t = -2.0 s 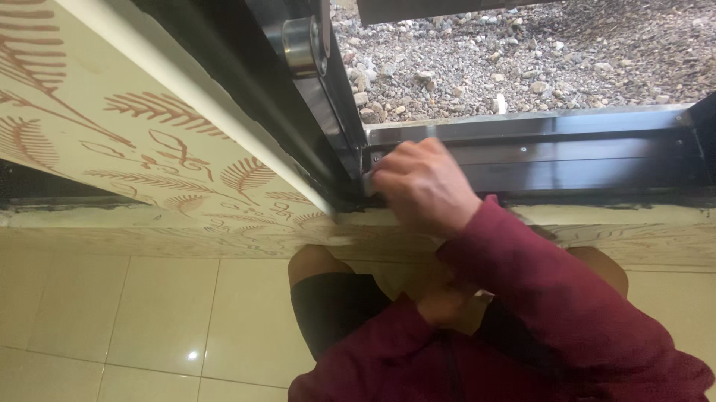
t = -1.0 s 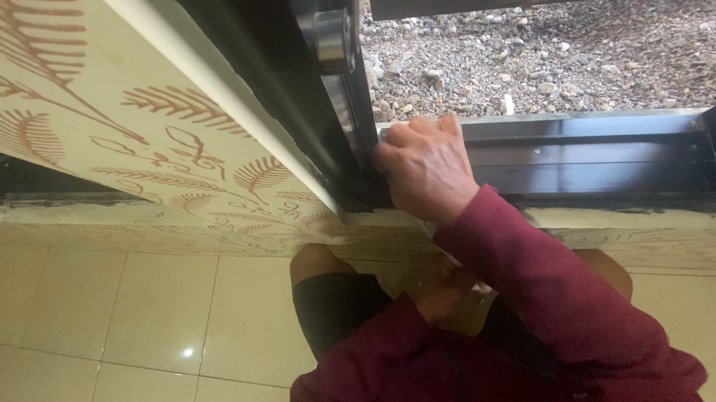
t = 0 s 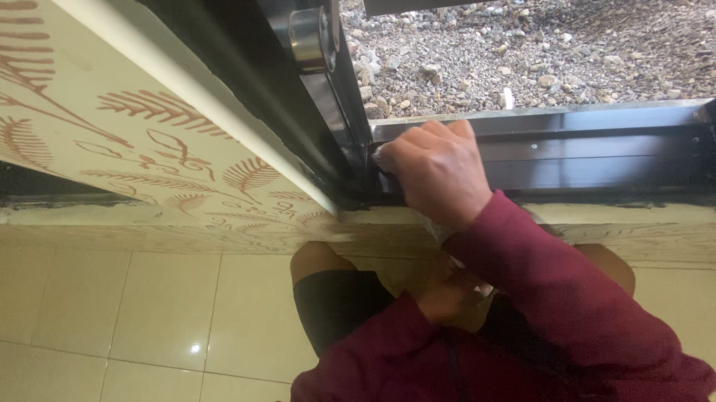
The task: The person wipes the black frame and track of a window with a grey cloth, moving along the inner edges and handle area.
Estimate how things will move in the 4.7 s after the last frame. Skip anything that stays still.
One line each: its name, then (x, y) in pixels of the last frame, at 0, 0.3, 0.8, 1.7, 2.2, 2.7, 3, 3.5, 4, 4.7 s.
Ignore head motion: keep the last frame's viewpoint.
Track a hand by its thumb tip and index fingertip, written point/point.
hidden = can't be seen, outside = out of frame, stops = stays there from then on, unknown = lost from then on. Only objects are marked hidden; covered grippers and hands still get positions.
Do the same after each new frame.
grey cloth: (436, 230) (427, 232) (560, 224) (499, 158) (485, 153) (600, 184) (608, 182) (586, 198) (470, 154) (474, 156)
left hand: (488, 267)/(489, 269) (477, 264)/(484, 259) (520, 260)/(528, 253) (646, 152)/(667, 116) (655, 119)/(652, 124) (678, 134)/(679, 141) (676, 139)/(683, 140) (652, 153)/(640, 152) (680, 123)/(673, 124) (678, 142)/(686, 135)
right hand: (394, 150)/(388, 160) (396, 160)/(394, 162) (610, 143)/(601, 146) (664, 144)/(664, 141) (582, 198)/(601, 180) (668, 180)/(707, 156) (670, 161)/(688, 147) (654, 172)/(675, 168) (596, 208)/(628, 194) (607, 206)/(632, 196)

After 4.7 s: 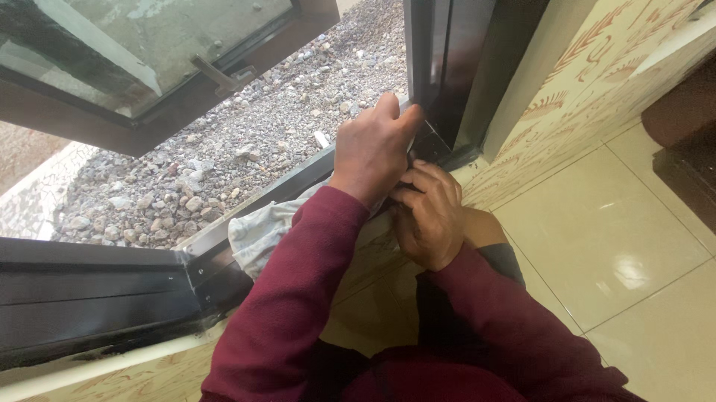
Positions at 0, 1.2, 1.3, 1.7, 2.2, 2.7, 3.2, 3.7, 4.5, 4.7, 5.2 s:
left hand: (407, 128)/(406, 122) (411, 146)/(409, 130) (400, 147)/(399, 137) (408, 143)/(411, 127) (413, 148)/(410, 136) (406, 151)/(401, 138) (406, 150)/(402, 140) (405, 148)/(405, 135) (413, 139)/(414, 131) (414, 138)/(421, 127) (414, 140)/(416, 135)

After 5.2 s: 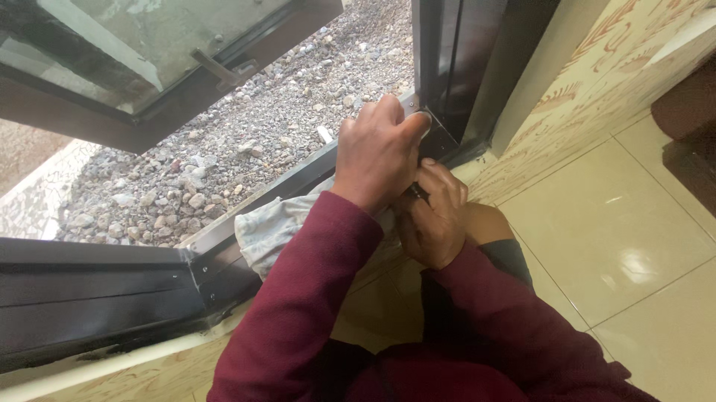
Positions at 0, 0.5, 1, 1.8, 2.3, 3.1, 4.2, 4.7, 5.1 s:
left hand: (415, 132)/(417, 128) (414, 122)/(414, 123) (422, 145)/(434, 131) (413, 154)/(422, 141) (405, 154)/(419, 134) (413, 141)/(415, 133) (413, 150)/(412, 137) (410, 143)/(411, 134) (400, 151)/(403, 136)
right hand: (400, 199)/(394, 193) (399, 203)/(394, 199) (398, 206)/(397, 206) (399, 208)/(403, 210) (403, 208)/(403, 210) (399, 211)/(402, 212) (399, 209)/(402, 206) (401, 209)/(404, 210) (406, 212)/(404, 210)

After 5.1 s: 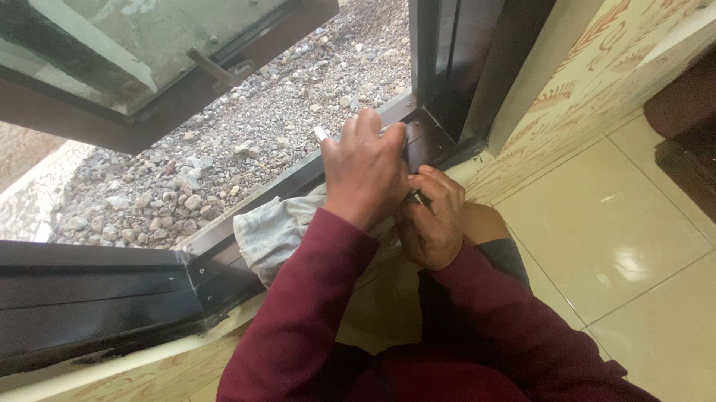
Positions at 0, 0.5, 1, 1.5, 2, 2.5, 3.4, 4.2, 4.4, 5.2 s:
grey cloth: (276, 231) (279, 232) (281, 232) (273, 231) (269, 230) (353, 193) (393, 141) (354, 186) (253, 228) (266, 251)
left hand: (397, 150)/(400, 135) (406, 145)/(409, 130) (407, 142)/(409, 129) (403, 129)/(418, 125) (412, 135)/(422, 128) (353, 151)/(359, 145) (336, 176)/(331, 146) (329, 281)/(326, 279) (304, 321)/(294, 326) (270, 327)/(261, 332)
right hand: (404, 210)/(401, 208) (398, 208)/(399, 208) (398, 209)/(398, 208) (399, 211)/(394, 209) (402, 211)/(396, 211) (355, 245)/(361, 218) (396, 158)/(392, 134) (355, 181)/(340, 159) (272, 250)/(241, 236) (249, 225)/(232, 215)

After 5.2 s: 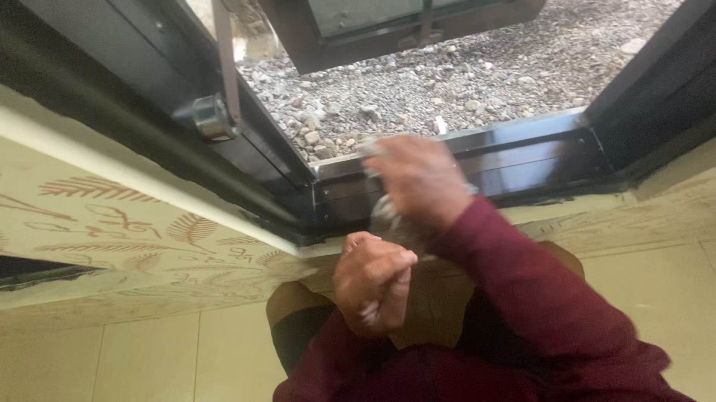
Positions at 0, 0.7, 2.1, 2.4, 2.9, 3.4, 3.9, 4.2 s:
grey cloth: (386, 201) (454, 173) (487, 142) (487, 115) (480, 110) (478, 144) (527, 162) outside
left hand: (409, 258)/(410, 257) (415, 175)/(413, 161) (414, 157)/(403, 137) (414, 142)/(402, 119) (402, 140)/(393, 130) (418, 181)/(408, 157) (516, 157)/(515, 137) outside
right hand: (383, 172)/(374, 157) (471, 164)/(457, 142) (489, 134)/(485, 125) (488, 117)/(485, 109) (487, 109)/(478, 97) (489, 144)/(493, 127) (569, 193)/(574, 152) (693, 249)/(689, 216)

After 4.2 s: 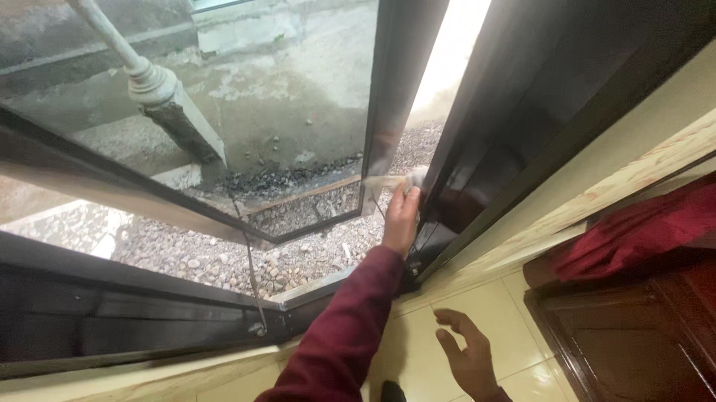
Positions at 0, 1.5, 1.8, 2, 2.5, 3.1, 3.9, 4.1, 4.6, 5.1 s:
grey cloth: (412, 181) (552, 14) outside outside (472, 138) (431, 242) (268, 259) (205, 306) outside outside
left hand: (410, 193)/(406, 177) outside unknown
right hand: (440, 331)/(440, 313) (450, 320)/(448, 305) (446, 325)/(444, 311) (443, 324)/(440, 308) (437, 327)/(434, 311) (449, 275)/(452, 256) (287, 272)/(272, 240) (214, 323)/(203, 280) outside outside

